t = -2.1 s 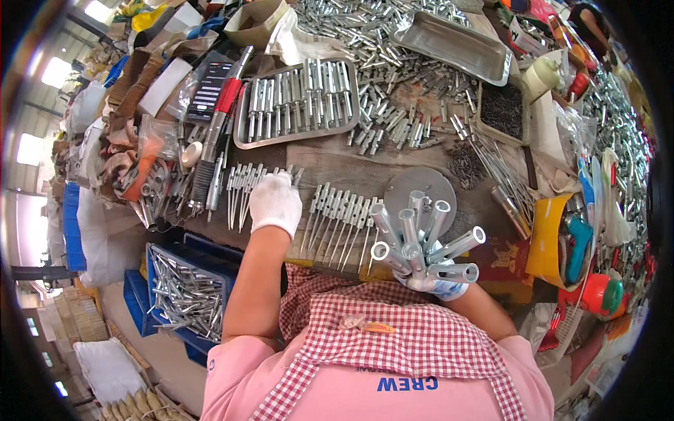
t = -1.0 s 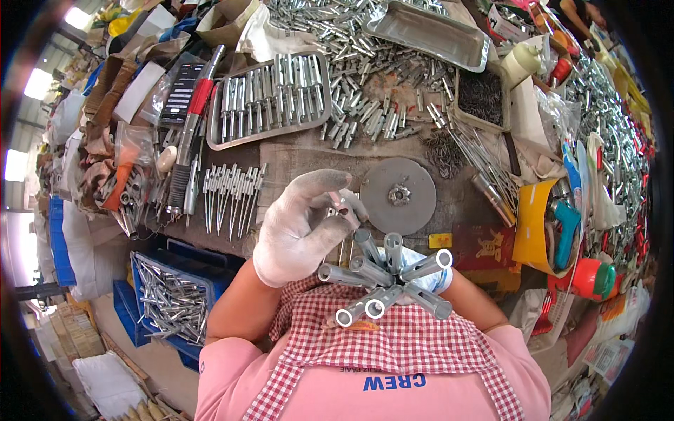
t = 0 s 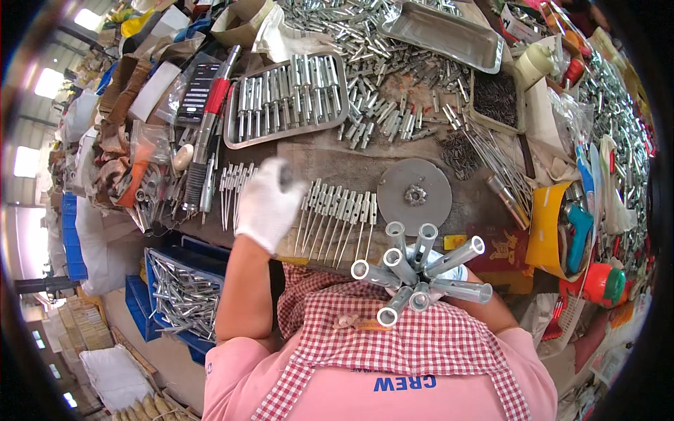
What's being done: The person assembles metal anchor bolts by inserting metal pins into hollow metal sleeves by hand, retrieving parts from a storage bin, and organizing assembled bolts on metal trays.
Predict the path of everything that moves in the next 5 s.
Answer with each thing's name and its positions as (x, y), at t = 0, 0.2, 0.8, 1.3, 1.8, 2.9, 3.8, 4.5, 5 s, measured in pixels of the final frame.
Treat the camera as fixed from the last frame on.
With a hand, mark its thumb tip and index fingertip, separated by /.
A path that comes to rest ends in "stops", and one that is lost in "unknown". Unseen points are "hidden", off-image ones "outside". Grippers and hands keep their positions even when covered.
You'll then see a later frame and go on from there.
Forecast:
bunch of hollow metal sleeves: (417, 276) (413, 277) (414, 282) (421, 286) (424, 291) (410, 275) (388, 252) (379, 284) (382, 290)
metal pin with thick head: (305, 203) (305, 203) (306, 152) (406, 215) (419, 234) hidden hidden hidden hidden
metal pin with thick head: (313, 202) (313, 202) (313, 202) (313, 202) (313, 202) (311, 188) (334, 158) (422, 234) (423, 242)
left hand: (297, 183)/(285, 164) (304, 206)/(295, 195) (301, 167)/(284, 100) (402, 244)/(408, 185) (401, 248)/(418, 210) (308, 197)/(301, 181) (342, 173)/(294, 68) (408, 252)/(443, 212) (405, 258)/(444, 224)
right hand: (428, 304)/(382, 266) (418, 305)/(379, 258) (420, 301)/(374, 261) (420, 305)/(370, 263) (437, 310)/(382, 269) (416, 245)/(375, 247) (395, 292)/(367, 234) (393, 303)/(360, 267) (391, 304)/(364, 275)

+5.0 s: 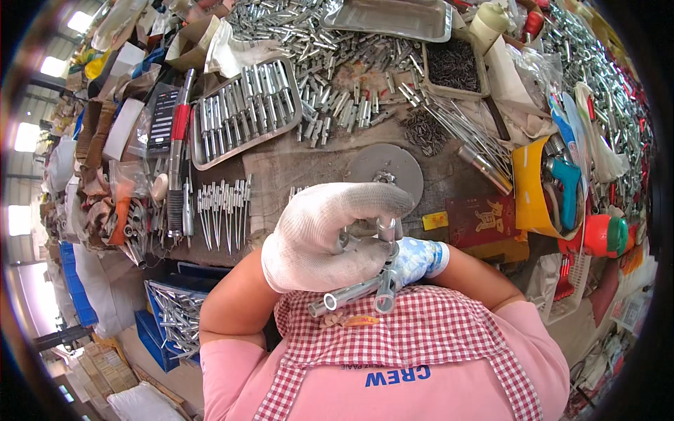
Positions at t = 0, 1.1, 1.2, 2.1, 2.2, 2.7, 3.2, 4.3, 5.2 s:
bunch of hollow metal sleeves: (366, 282) (373, 248) (368, 245) (365, 223) (364, 222) (364, 263) (364, 289) (456, 213) (350, 143)
metal pin with thick head: (291, 203) (291, 203) (291, 203) (268, 202) (255, 190) (320, 194) hidden hidden hidden
left hand: (370, 247)/(400, 206) (296, 211)/(283, 201) (296, 213)/(284, 201) (278, 206)/(270, 190) (259, 202)/(262, 178) (354, 219)/(296, 39) (399, 252)/(434, 236) (483, 246)/(463, 168) (357, 90)/(358, 93)
right hand: (378, 294)/(346, 270) (387, 286)/(348, 242) (388, 287)/(346, 239) (378, 279)/(345, 229) (375, 273)/(343, 221) (396, 289)/(340, 258) (388, 290)/(345, 272) (449, 239)/(465, 189) (490, 225)/(485, 177)

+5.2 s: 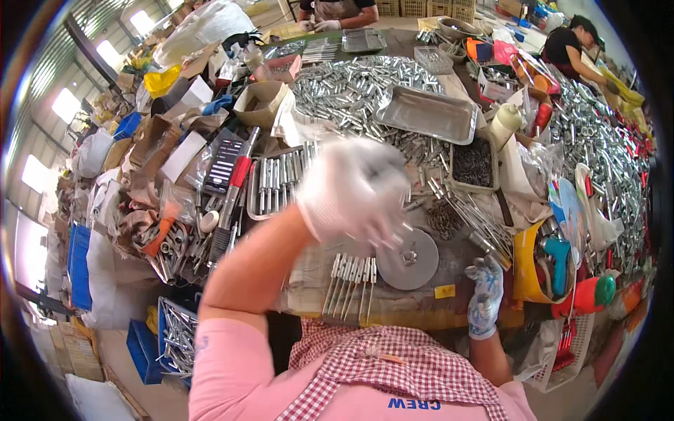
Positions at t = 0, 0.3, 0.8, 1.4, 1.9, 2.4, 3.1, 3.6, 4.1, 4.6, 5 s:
bunch of hollow metal sleeves: (388, 226) (305, 165) (300, 162) stops
bunch of hollow metal sleeves: hidden hidden hidden hidden hidden hidden hidden (214, 364) (164, 377) (156, 371) (266, 337)
left hand: (400, 192)/(399, 191) (291, 144)/(292, 144) (303, 146)/(287, 151) (284, 138)/(275, 153) (273, 131)/(268, 124) (148, 340)/(150, 343) (239, 378)/(199, 367) (225, 369)/(217, 357) (150, 368)/(143, 366) (131, 370)/(127, 365) (240, 299)/(246, 288)
right hand: (487, 293)/(487, 257) (484, 293)/(484, 259) (474, 287)/(481, 263) (462, 289)/(470, 266) (458, 286)/(465, 263) (360, 320)/(353, 306) (315, 346)/(307, 334) (320, 346)/(303, 339) (319, 348)/(303, 340) (312, 342)/(295, 329) (294, 369)/(259, 327)

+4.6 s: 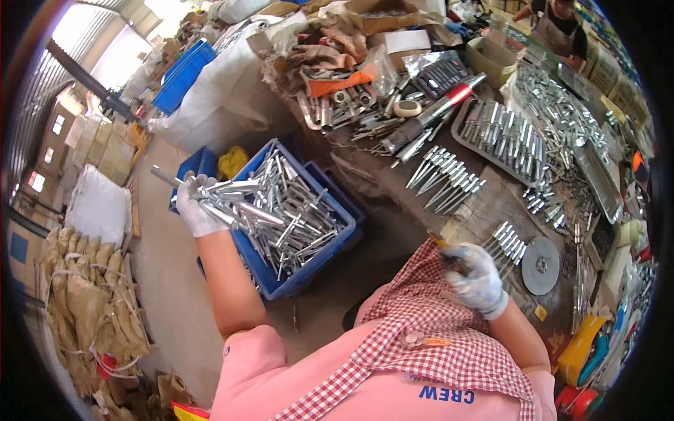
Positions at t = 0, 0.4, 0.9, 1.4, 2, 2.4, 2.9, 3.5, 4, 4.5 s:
bunch of hollow metal sleeves: (223, 200) (451, 241) (543, 308) (572, 320) (528, 319) (527, 321) (523, 322) (532, 320) (555, 317) (551, 315)
left hand: (193, 182)/(192, 175) (448, 189)/(458, 185) (553, 274)/(568, 276) (558, 255)/(571, 249) (534, 322)/(536, 312) (549, 297)/(554, 276) (559, 284)/(565, 284) (539, 301)/(538, 284) (543, 344)/(577, 302) (546, 338)/(574, 292)
right hand: (446, 277)/(446, 254) (441, 291)/(479, 226) (516, 343)/(529, 341) (578, 381)/(588, 372) (524, 343)/(525, 308) (528, 326)/(523, 301) (530, 326)/(527, 303) (524, 322)/(531, 301) (545, 320)/(560, 303) (555, 317)/(557, 297)

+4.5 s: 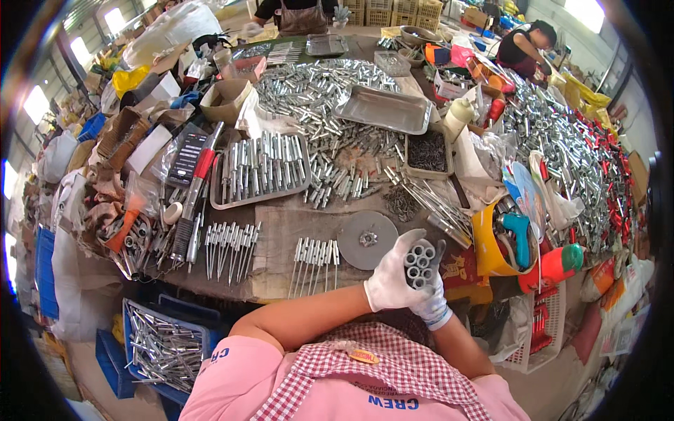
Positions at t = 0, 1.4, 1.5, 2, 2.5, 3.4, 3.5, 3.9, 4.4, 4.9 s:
bunch of hollow metal sleeves: (419, 265) (380, 284) (378, 285) (388, 268) (388, 283) (402, 298) (401, 297) (400, 296) (399, 291) (399, 287)
metal pin with thick head: (298, 253) (298, 253) (298, 253) (291, 230) (288, 203) (344, 253) (345, 256) (346, 267) (342, 260) hidden
left hand: (430, 289)/(422, 232) (293, 256)/(289, 251) (292, 255)/(287, 250) (290, 241)/(283, 226) (298, 216)/(271, 160) (342, 269)/(346, 216) (342, 271)/(349, 224) (348, 291)/(348, 233) (348, 275)/(347, 236) (350, 279)/(353, 244)
right hand: (428, 261)/(417, 243) (371, 274)/(349, 261) (372, 279)/(348, 265) (375, 307)/(349, 274) (376, 301)/(347, 283) (383, 311)/(346, 298) (382, 306)/(347, 298) (391, 318)/(350, 309) (390, 324)/(352, 315) (400, 325)/(351, 308)

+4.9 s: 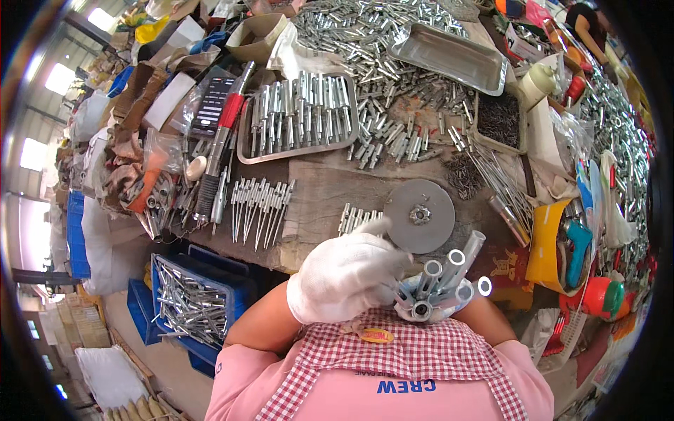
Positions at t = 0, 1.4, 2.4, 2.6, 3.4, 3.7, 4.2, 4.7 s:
bunch of hollow metal sleeves: (442, 284) (431, 252) (430, 247) (426, 249) (436, 254) (436, 256) (431, 261) (427, 280)
metal pin with thick head: (344, 219) (326, 196) (300, 195) (308, 189) hidden hidden hidden hidden
metal pin with thick head: (352, 221) (352, 221) (352, 221) (352, 221) (352, 221) (352, 221) (352, 221) (333, 185)
left hand: (390, 290)/(401, 251) (340, 211)/(337, 200) (316, 201)/(266, 141) (329, 206)/(271, 124) (403, 271)/(406, 224) (331, 203)/(315, 180) (345, 225)/(336, 213) (343, 195)/(302, 104)
right hand: (433, 330)/(385, 295) (406, 298)/(393, 261) (419, 294)/(394, 260) (411, 299)/(394, 263) (426, 306)/(381, 270) (432, 305)/(392, 272) (430, 310)/(389, 276) (433, 320)/(389, 287)

